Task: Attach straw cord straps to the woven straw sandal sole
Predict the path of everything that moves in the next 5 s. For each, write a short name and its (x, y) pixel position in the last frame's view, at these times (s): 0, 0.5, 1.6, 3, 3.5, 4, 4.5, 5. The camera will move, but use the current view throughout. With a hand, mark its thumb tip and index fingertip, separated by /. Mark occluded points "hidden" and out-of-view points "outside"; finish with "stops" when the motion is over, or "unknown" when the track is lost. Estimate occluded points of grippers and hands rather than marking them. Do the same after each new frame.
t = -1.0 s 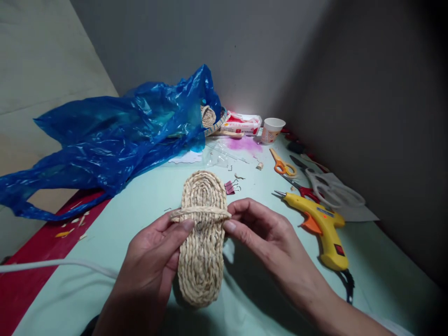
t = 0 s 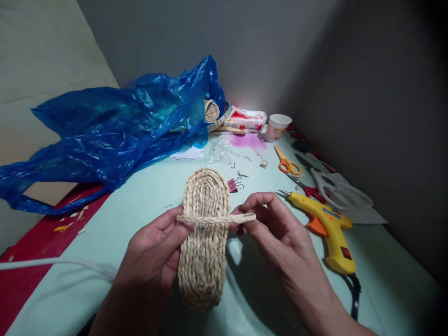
woven straw sandal sole: (204, 241) (204, 239) (214, 231) (220, 216) (227, 214) (223, 218) (219, 219) (219, 220)
braided straw cord strap: (216, 219) (212, 213) (217, 218) (224, 200) (228, 191) (223, 200) (218, 207) (216, 209)
left hand: (200, 222)/(203, 202) (203, 216)/(199, 200) (216, 215)/(204, 195) (226, 206)/(225, 190) (229, 200)/(224, 186) (218, 202)/(216, 191) (219, 200)/(223, 187) (221, 206)/(221, 188)
right hand: (243, 213)/(246, 211) (236, 217)/(235, 221) (233, 218)/(233, 210) (244, 210)/(236, 188) (248, 206)/(238, 188) (242, 207)/(235, 188) (241, 210)/(235, 182) (242, 218)/(232, 179)

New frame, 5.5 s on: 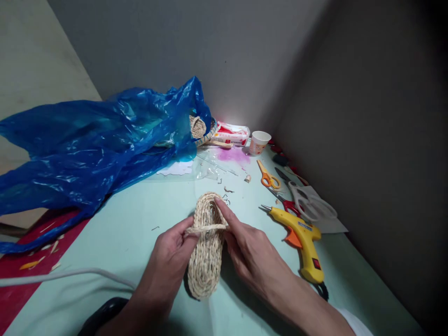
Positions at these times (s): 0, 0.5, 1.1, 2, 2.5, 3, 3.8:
woven straw sandal sole: (206, 247) (207, 246) (204, 245) (197, 239) stops
braided straw cord strap: (207, 228) (207, 226) (206, 217) (208, 200) (222, 218) (204, 210) (199, 195)
white-handled scissors: (308, 202) (308, 202) (308, 202) (308, 202) (308, 202) (303, 196) (295, 186)
left hand: (208, 232)/(211, 211) (206, 225)/(211, 210) (200, 222)/(210, 212) (186, 219)/(179, 223) (204, 243)/(196, 247) (195, 223)/(187, 233) (190, 223)/(184, 221)
right hand: (229, 240)/(217, 200) (228, 239)/(215, 201) (223, 229)/(215, 209) (245, 210)/(240, 217) (254, 193)/(246, 193) (285, 186)/(278, 190) (294, 192)/(295, 198)

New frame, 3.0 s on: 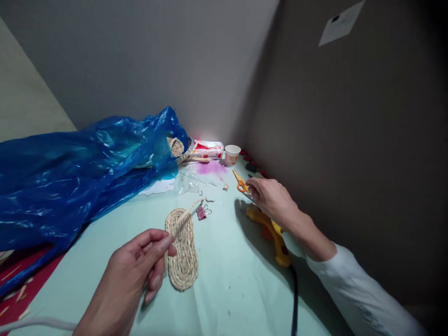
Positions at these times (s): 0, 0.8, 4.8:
braided straw cord strap: (185, 220) (180, 209) (200, 231)
left hand: (176, 233)/(171, 245) (172, 234)/(167, 234) unknown
right hand: (253, 190)/(249, 194) (263, 194)/(266, 199) (263, 204)/(265, 198)

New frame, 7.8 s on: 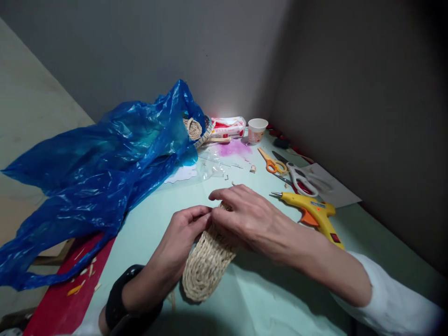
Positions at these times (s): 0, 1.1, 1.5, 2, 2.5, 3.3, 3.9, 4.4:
woven straw sandal sole: (210, 257) (212, 240) (214, 248) (217, 242) (209, 220) (198, 211) (201, 213) (204, 215)
braided straw cord strap: hidden hidden hidden hidden (209, 201) (205, 193) (205, 209) (208, 210)
left hand: (222, 218)/(221, 216) (220, 221)/(217, 217) (225, 226)/(220, 217) (217, 222)/(220, 220) (204, 208)/(202, 210) (192, 199)/(188, 200) (193, 203)/(188, 204) (198, 206)/(192, 206)
right hand: (225, 217)/(217, 222) (224, 213)/(221, 216) (220, 218)/(213, 221) (211, 215)/(213, 216) (233, 197)/(227, 201) (220, 198)/(222, 207) (223, 208)/(224, 207) (223, 214)/(222, 197)

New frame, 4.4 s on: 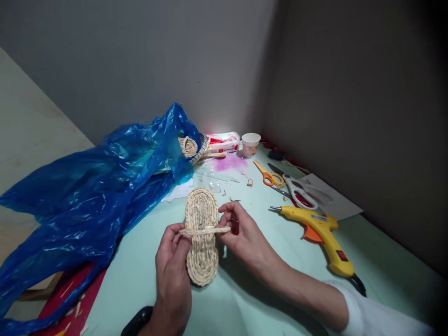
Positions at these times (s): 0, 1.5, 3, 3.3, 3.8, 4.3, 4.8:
braided straw cord strap: (205, 231) (208, 223) (203, 212) (203, 214) (203, 217) (205, 222) (204, 233)
left hand: (195, 228)/(189, 228) (196, 227)/(194, 231) (195, 224)/(192, 225) (193, 220)/(194, 216) (188, 217)/(191, 216) (192, 224)/(192, 224) (194, 225)/(191, 227)
right hand: (220, 235)/(219, 216) (222, 234)/(218, 236) (223, 224)/(222, 229) (222, 223)/(222, 230) (227, 221)/(226, 228) (232, 224)/(230, 228) (234, 229)/(227, 234)

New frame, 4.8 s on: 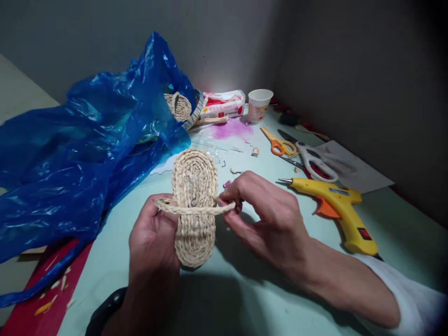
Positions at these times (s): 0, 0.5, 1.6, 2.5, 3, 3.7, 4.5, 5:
braided straw cord strap: (195, 210) (198, 196) (189, 183) (183, 188) (192, 197) (194, 190) (191, 189) (228, 195)
left hand: (183, 199)/(179, 202) (181, 194)/(181, 201) (185, 194)/(178, 187) (185, 199)/(177, 199) (187, 201)/(179, 204) (182, 199)/(176, 204) (182, 198)/(178, 203) (188, 198)/(180, 197)
right hand: (234, 205)/(225, 212) (229, 201)/(229, 205) (218, 192)/(214, 197) (209, 196)/(212, 199) (214, 204)/(213, 206) (217, 197)/(219, 203) (216, 197)/(217, 200) (222, 184)/(218, 191)

